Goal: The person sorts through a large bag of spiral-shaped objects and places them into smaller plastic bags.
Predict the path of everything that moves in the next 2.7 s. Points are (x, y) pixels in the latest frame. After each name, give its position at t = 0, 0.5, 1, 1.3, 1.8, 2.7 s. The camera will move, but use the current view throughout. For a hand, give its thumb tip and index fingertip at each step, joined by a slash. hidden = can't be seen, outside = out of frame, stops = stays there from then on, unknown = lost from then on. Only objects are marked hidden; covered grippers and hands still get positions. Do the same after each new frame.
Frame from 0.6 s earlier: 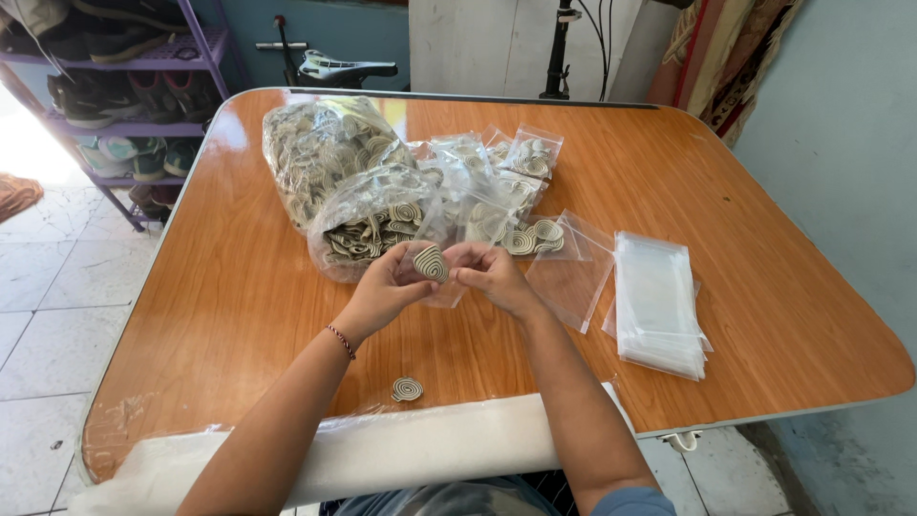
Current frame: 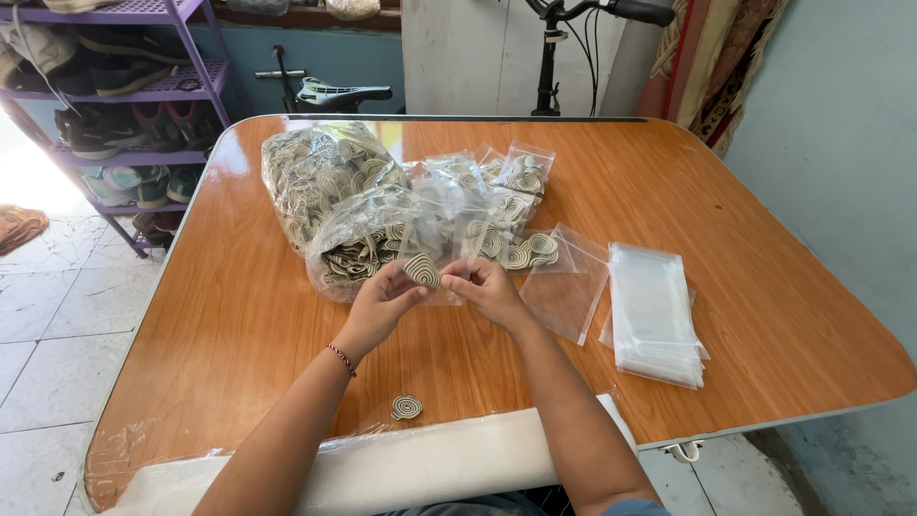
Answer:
small clear plastic bag: (437, 284) (437, 294) (422, 297) (427, 297) (439, 274) (434, 306)
left hand: (428, 290)/(425, 264) (431, 297)/(427, 270) (421, 287)/(417, 265) (431, 293)/(424, 254) (417, 280)/(403, 264) (436, 303)/(422, 263)

